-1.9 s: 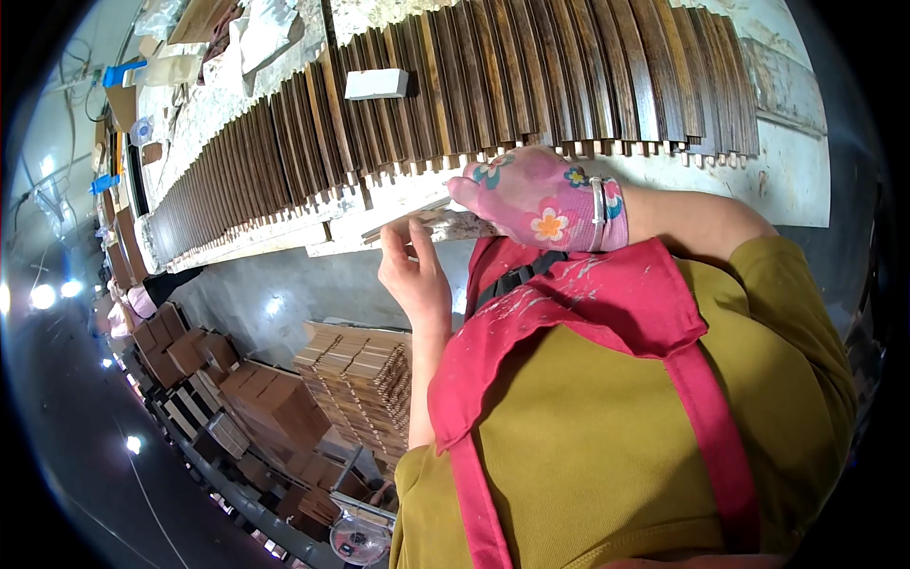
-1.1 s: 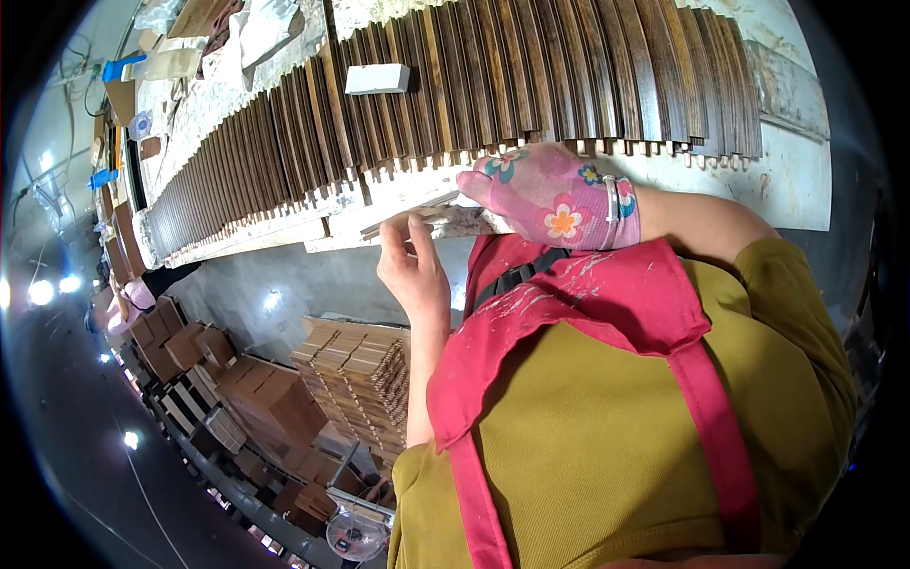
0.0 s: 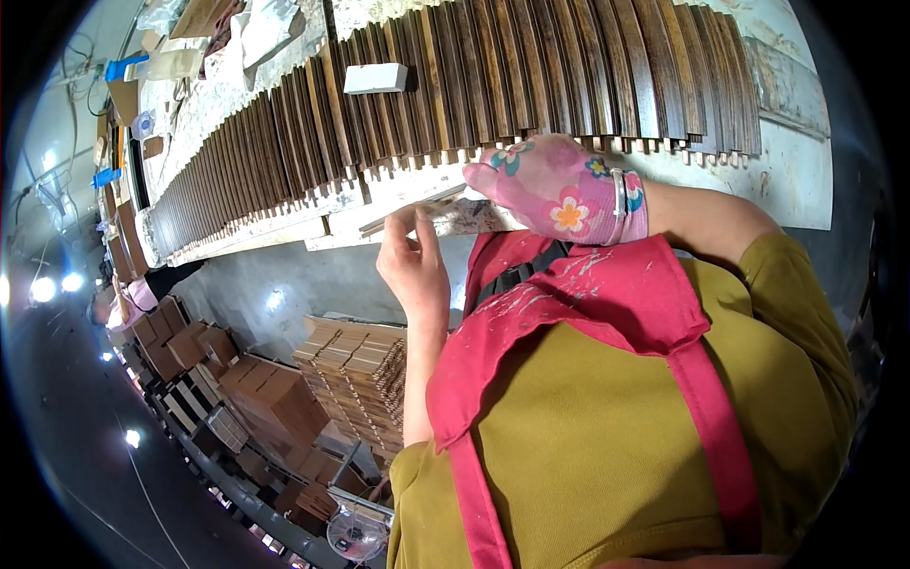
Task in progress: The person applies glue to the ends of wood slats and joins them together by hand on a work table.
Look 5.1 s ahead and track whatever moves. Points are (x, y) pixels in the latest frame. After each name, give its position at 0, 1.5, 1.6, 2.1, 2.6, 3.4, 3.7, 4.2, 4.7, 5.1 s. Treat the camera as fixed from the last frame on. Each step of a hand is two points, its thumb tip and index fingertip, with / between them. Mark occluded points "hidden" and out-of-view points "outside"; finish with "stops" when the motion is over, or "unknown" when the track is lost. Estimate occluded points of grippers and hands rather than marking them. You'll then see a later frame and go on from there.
left hand: (420, 212)/(417, 215) (448, 208)/(441, 203) (446, 207)/(438, 204) (443, 205)/(436, 204) (441, 206)/(434, 205) (455, 202)/(448, 198) (455, 203)/(449, 199) (465, 196)/(462, 188) (462, 196)/(455, 189) (456, 195)/(450, 190)
right hand: (500, 198)/(462, 175) (481, 183)/(532, 207) (482, 184)/(531, 203) (491, 199)/(483, 178) (492, 192)/(544, 216) (490, 168)/(535, 211) (497, 179)/(537, 204) (511, 191)/(511, 181) (515, 194)/(501, 170) (505, 192)/(501, 175)

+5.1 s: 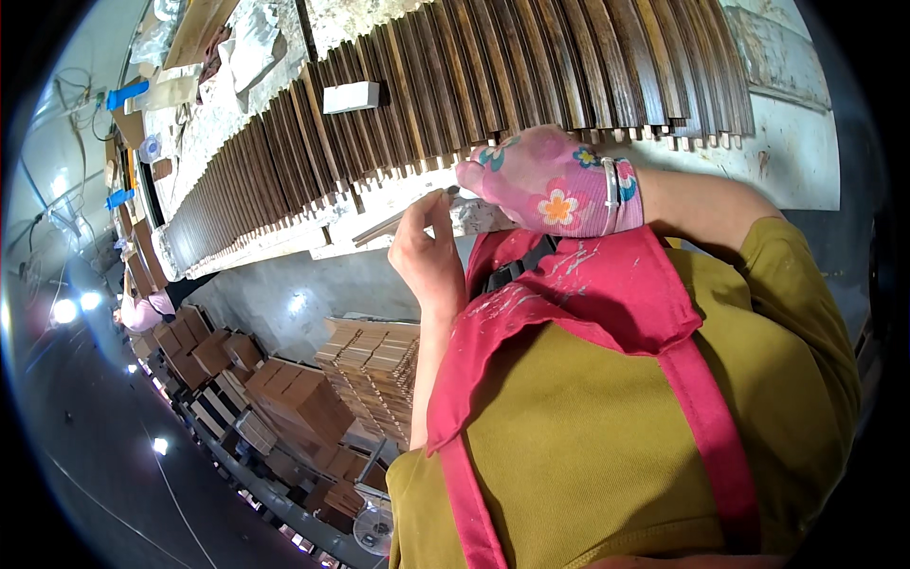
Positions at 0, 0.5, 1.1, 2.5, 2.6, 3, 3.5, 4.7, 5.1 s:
left hand: (438, 201)/(433, 196) (440, 201)/(433, 195) (443, 202)/(434, 194) (442, 201)/(435, 194) (441, 201)/(434, 194) (451, 204)/(442, 198) (456, 213)/(457, 195) (465, 195)/(448, 181) (464, 192)/(448, 184)
right hand: (480, 196)/(477, 179) (478, 182)/(511, 209) (497, 200)/(483, 182) (482, 195)/(475, 178) (483, 195)/(480, 177) (492, 193)/(503, 187) (500, 195)/(482, 173) (538, 153)/(523, 120) (538, 155)/(521, 122)

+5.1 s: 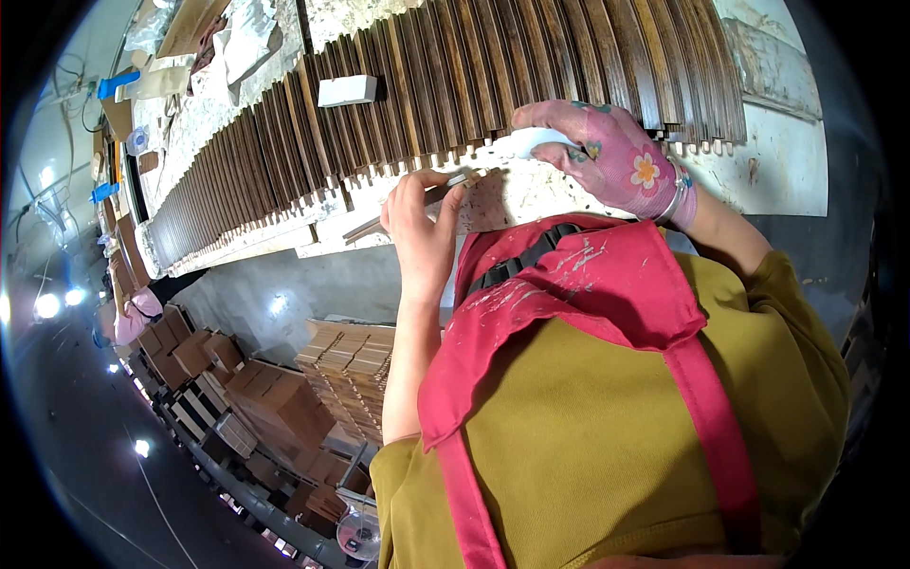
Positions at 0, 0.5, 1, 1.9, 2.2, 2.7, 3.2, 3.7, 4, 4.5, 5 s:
dark wood slat with dowels: (407, 206) (414, 202) (419, 202) (421, 202) (416, 189) (405, 199) (352, 219) (286, 223) (278, 218) (269, 219) (260, 211)
small white glue bottle: (535, 142) (540, 136) (538, 136) (561, 99) (520, 114) (453, 139) outside outside outside outside outside
left hand: (456, 192)/(440, 183) (433, 184)/(430, 179) (450, 188)/(439, 187) (419, 228)/(382, 195) (408, 217)/(390, 197) (386, 215)/(373, 198) (342, 241)/(325, 229) (280, 241)/(279, 233) (272, 235)/(272, 228) (267, 237)/(261, 234) (258, 228)/(253, 225)
right hand: (536, 154)/(519, 122) (539, 148)/(523, 115) (536, 148)/(521, 112) (560, 104)/(547, 59) (531, 109)/(516, 74) (474, 143)/(458, 98) outside outside outside outside outside

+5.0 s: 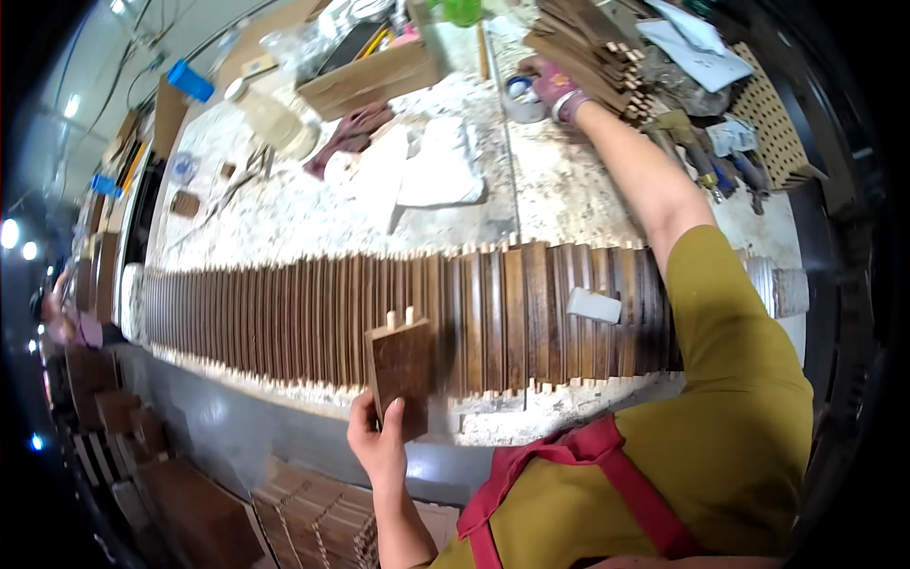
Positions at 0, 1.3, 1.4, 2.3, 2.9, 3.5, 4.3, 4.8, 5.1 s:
dark wood slat with dowels: (401, 378) (380, 348) (383, 345) (405, 318) (617, 313) (736, 373) (742, 315) (740, 310) hidden
white wiping cloth: (439, 165) (325, 309) (358, 349) (549, 191) stops
left hand: (396, 398)/(382, 390) (364, 371)/(341, 356) (376, 374)/(351, 358) (392, 330)/(388, 302) (594, 326)/(589, 301) (721, 345)/(728, 331) (702, 348)/(720, 328) (695, 290)/(709, 267) (542, 274)/(540, 254)
right hand: (535, 79)/(520, 68) (382, 284)/(347, 268) (397, 315)/(371, 304) (488, 378)/(496, 300) (646, 403)/(663, 350) (720, 405)/(720, 379) (719, 347)/(736, 330) (713, 374)/(735, 354) (685, 383)/(698, 360)

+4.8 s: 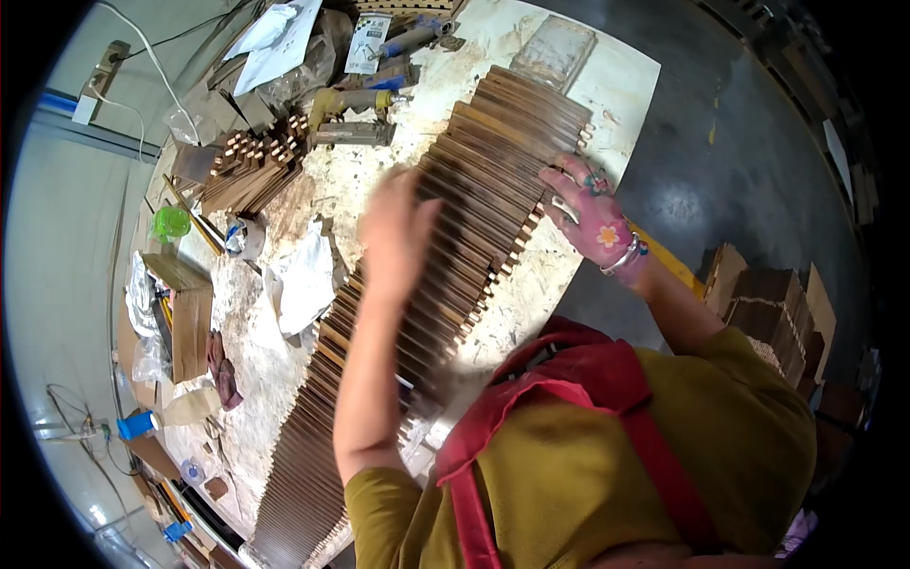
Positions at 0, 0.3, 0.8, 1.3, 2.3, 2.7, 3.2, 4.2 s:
white sanding block: (377, 322) (377, 322) (376, 308) (445, 137) (477, 115) (531, 88) (532, 74) (521, 68)
left hand: (428, 208)/(415, 180) (337, 341)/(326, 332) (383, 362)/(373, 348) (568, 243)/(571, 217) (583, 250)/(576, 221) (586, 238)/(580, 208) (611, 212)/(608, 185) (602, 172)/(590, 149)
right hand: (548, 210)/(546, 173) (512, 266)/(496, 241) (389, 289)/(391, 287) (456, 138)/(435, 128) (475, 126)/(456, 106) (538, 105)/(514, 83) (541, 87)/(515, 68) (538, 77)/(516, 67)

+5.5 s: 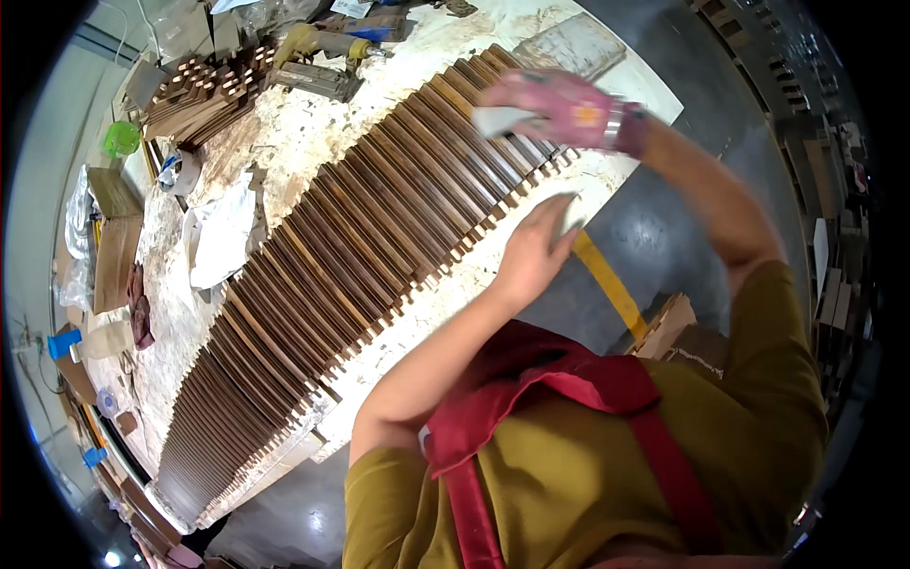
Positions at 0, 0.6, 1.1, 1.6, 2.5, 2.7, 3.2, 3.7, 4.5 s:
white sanding block: (500, 121) (444, 121) (429, 122) (468, 153) (459, 242) (333, 191) (315, 220) (332, 280) (283, 246)
left hand: (571, 231)/(562, 198) (532, 245)/(521, 209) (522, 259)/(508, 223) (519, 255)/(502, 222) (483, 286)/(477, 258) (462, 311)/(459, 284) (430, 321)/(427, 295) (404, 344)/(402, 323) (393, 360)/(391, 338)
right hand: (519, 138)/(486, 111) (469, 139)/(435, 119) (454, 124)/(422, 114) (473, 146)/(443, 140) (450, 236)/(415, 222) (352, 209)/(324, 190) (332, 232)/(314, 219) (342, 282)/(325, 273) (291, 254)/(278, 241)

